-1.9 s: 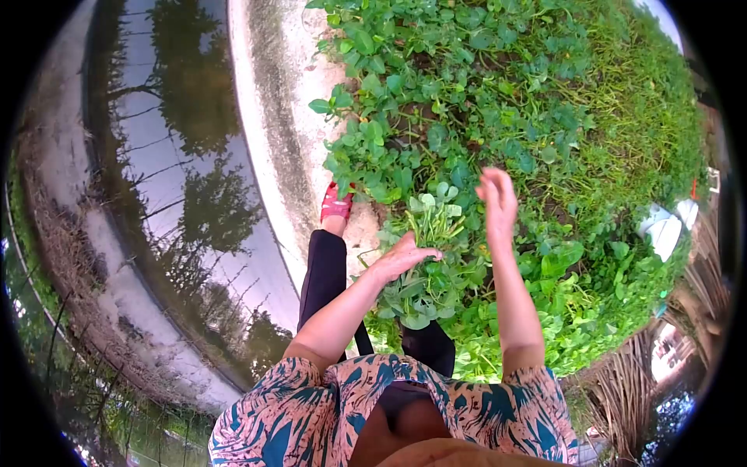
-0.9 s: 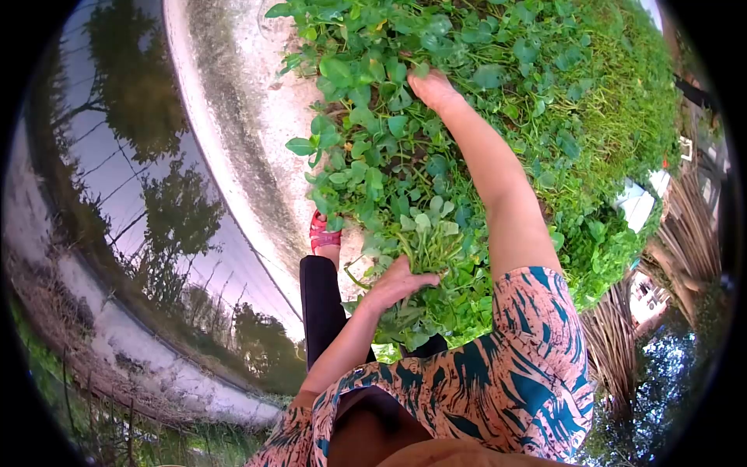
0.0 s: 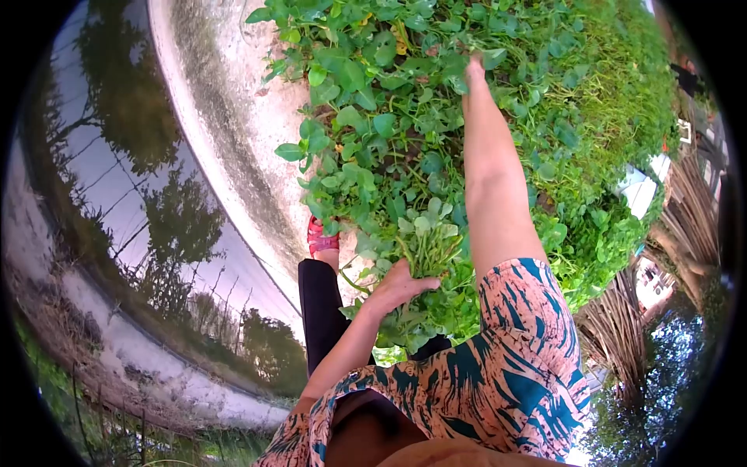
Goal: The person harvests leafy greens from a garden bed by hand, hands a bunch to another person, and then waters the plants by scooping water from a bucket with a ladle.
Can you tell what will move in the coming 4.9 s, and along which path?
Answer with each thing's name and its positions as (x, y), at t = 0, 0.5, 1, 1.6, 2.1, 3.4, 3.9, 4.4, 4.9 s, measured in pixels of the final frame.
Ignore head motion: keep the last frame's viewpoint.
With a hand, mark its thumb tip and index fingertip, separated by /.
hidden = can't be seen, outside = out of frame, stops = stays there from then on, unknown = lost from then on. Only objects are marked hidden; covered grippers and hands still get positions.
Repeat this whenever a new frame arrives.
bunch of leafy greens: (427, 269) (429, 257) (513, 339) (478, 235) (451, 192) (474, 211) (638, 336) (635, 382) (696, 355)
left hand: (441, 283)/(425, 262) (444, 271)/(430, 251) (503, 344)/(495, 325) (478, 235)/(471, 226) (463, 196)/(447, 182) (474, 223)/(468, 205) (622, 374)/(621, 329) (648, 388)/(649, 373) unknown
right hand: (467, 40)/(461, 41) (464, 74)/(462, 86) (548, 321)/(539, 310) (517, 27)/(502, 18) (478, 48)/(478, 46) (534, 120)/(523, 129) (639, 336)/(641, 321) (611, 387)/(613, 380) (498, 383)/(498, 386)

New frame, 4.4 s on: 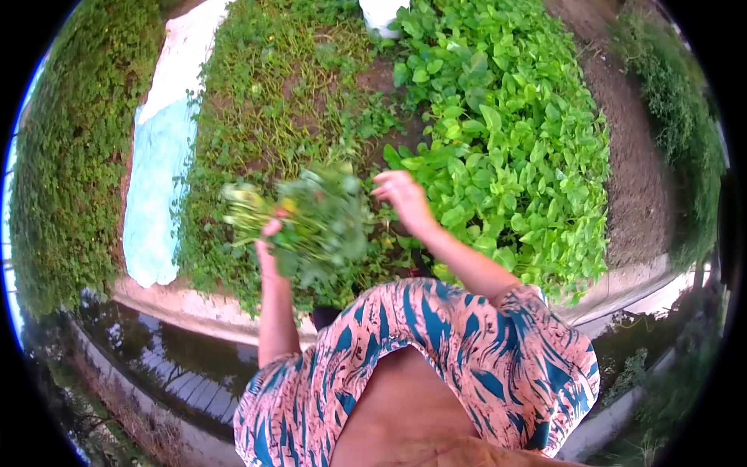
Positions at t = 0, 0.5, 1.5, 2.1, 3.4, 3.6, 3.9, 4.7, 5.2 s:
bunch of leafy greens: (301, 222) (210, 239) (256, 172) (287, 207) (280, 171) (269, 130) (265, 52) outside outside
left hand: (275, 226)/(280, 216) (182, 254)/(182, 243) (256, 134)/(247, 141) (286, 182)/(275, 195) (278, 138)/(272, 141) (266, 88)/(261, 92) (268, 0)/(262, 6) outside outside
right hand: (390, 183)/(381, 181) (533, 246)/(532, 251) (414, 78)/(411, 80) (391, 124)/(391, 122) (347, 74)/(345, 77) (314, 40)/(313, 43) outside outside outside

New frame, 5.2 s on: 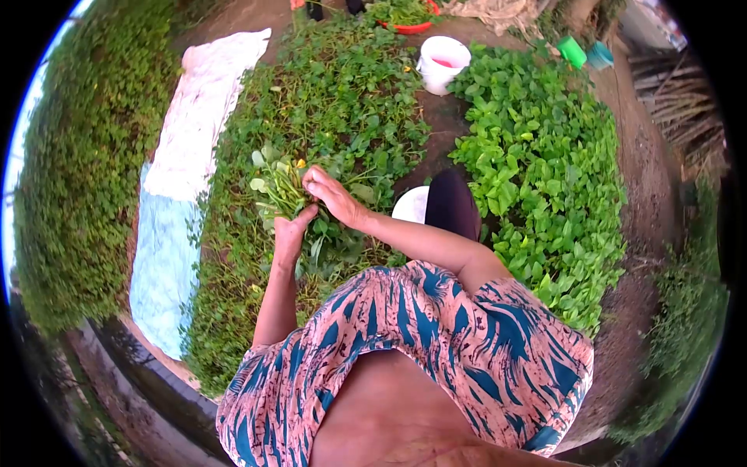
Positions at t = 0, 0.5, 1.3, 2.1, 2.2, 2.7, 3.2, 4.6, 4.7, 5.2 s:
bunch of leafy greens: (299, 204) (323, 129) (392, 46) (416, 5) (403, 14) stops
left hand: (314, 209)/(309, 196) (371, 79)/(363, 71) outside (360, 73)/(358, 79) (370, 100)/(369, 106) (400, 90)/(402, 93) (455, 107)/(457, 111) (463, 114)/(464, 124) (464, 110)/(466, 120) (462, 97)/(467, 108)
right hand: (311, 186)/(311, 189) (379, 62)/(371, 65) (417, 3)/outside outside outside (467, 29)/(470, 31) (471, 18)/(470, 20) (454, 45)/(457, 49) (449, 55)/(453, 59) (443, 77)/(447, 81)

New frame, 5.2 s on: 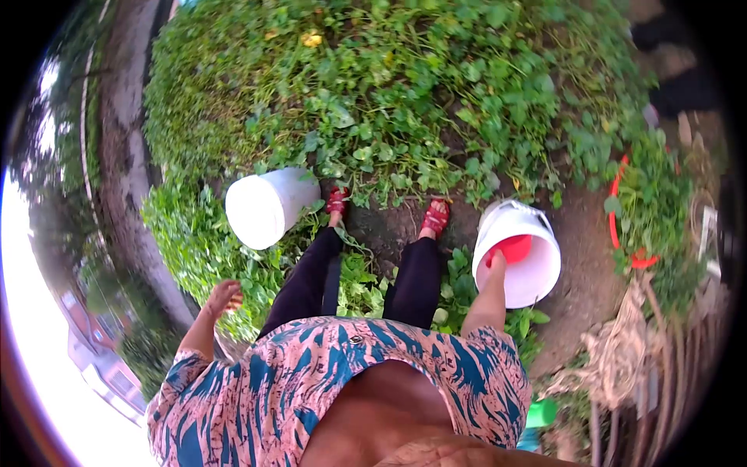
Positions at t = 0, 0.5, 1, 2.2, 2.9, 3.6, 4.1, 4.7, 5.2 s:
red plastic ladle: (511, 248) (474, 241) (165, 252) (193, 220) (227, 203) (223, 217) (142, 212) (206, 220) (226, 223)
left hand: (238, 285)/(240, 283) (280, 274)/(294, 266) (186, 267)/(190, 258) (202, 220)/(207, 215) (258, 211)/(262, 211) (248, 253)/(245, 257) (255, 252)/(260, 254) (252, 255)/(258, 255) (259, 276)/(264, 273)
right hand: (497, 248)/(491, 252) (453, 318)/(461, 315) (208, 244)/(213, 235) (198, 219)/(204, 219) (229, 206)/(228, 195) (227, 224)/(232, 221) (149, 202)/(150, 203) (211, 217)/(212, 208) (230, 224)/(235, 221)

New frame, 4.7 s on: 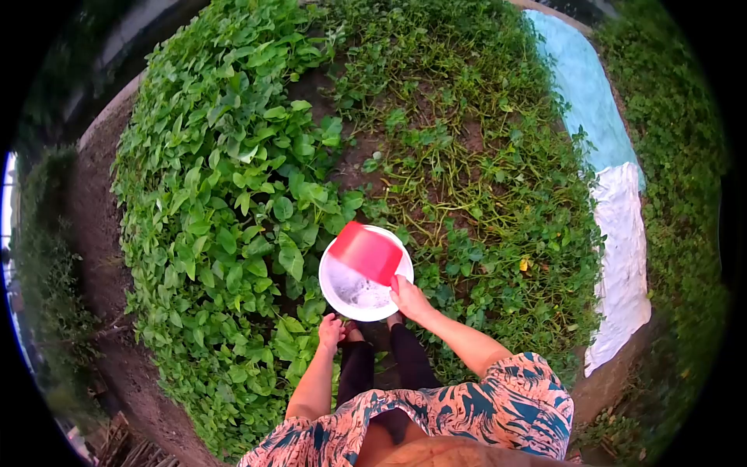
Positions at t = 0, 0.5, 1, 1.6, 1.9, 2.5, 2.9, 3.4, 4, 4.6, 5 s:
red plastic ladle: (366, 253) (368, 279) (402, 35) (367, 284) (369, 279) (493, 53) (418, 245) (377, 271) (440, 105) (403, 264) (378, 266)
left hand: (340, 320)/(334, 314) (326, 343)/(325, 337) (311, 366)/(312, 361) (308, 363)/(309, 359) (303, 375)/(305, 371) (305, 378)/(307, 374) (306, 373)/(309, 369) (295, 383)/(298, 379) (295, 383)/(298, 378) (290, 388)/(293, 384) (279, 397)/(282, 393)
right hand: (393, 289)/(398, 278) (383, 305)/(386, 305) (413, 85)/(413, 91) (389, 311)/(394, 300) (384, 303)/(390, 304) (486, 95)/(487, 100) (435, 275)/(438, 282) (386, 297)/(391, 287) (481, 149)/(478, 158) (421, 296)/(419, 293) (388, 300)/(396, 285)

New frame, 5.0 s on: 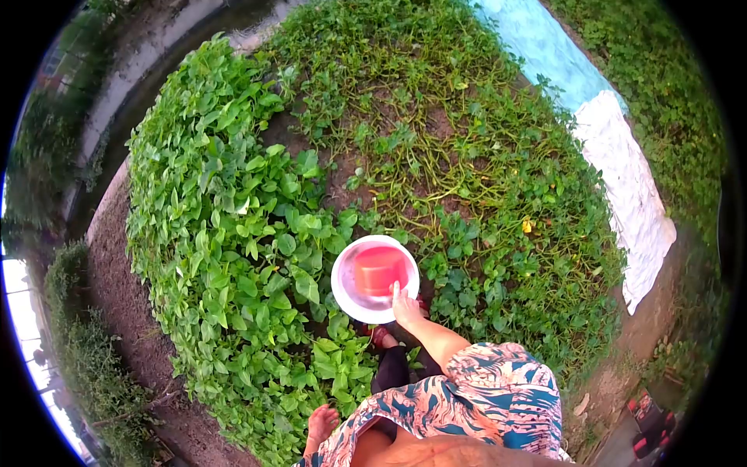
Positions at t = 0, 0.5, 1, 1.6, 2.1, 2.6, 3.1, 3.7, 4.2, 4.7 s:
red plastic ladle: (379, 271) (384, 273) (500, 158) (377, 272) (380, 287) (516, 135) (394, 283) (377, 287) (391, 171) (385, 284)
left hand: (324, 408)/(326, 403) (328, 407)/(332, 402) (323, 402)/(327, 395) (320, 413)/(322, 409) (323, 416)/(327, 413) (323, 387)/(326, 383) (324, 399)/(328, 395) (330, 423)/(333, 419) (328, 411)/(331, 406) (331, 406)/(333, 402)
right hand: (396, 297)/(401, 283) (411, 290)/(405, 295) (484, 155)/(485, 155) (400, 300)/(400, 282) (400, 307)/(399, 311) (498, 154)/(500, 160) (413, 315)/(412, 301) (391, 304)/(392, 306) (422, 217)/(422, 216) (416, 314)/(416, 301)

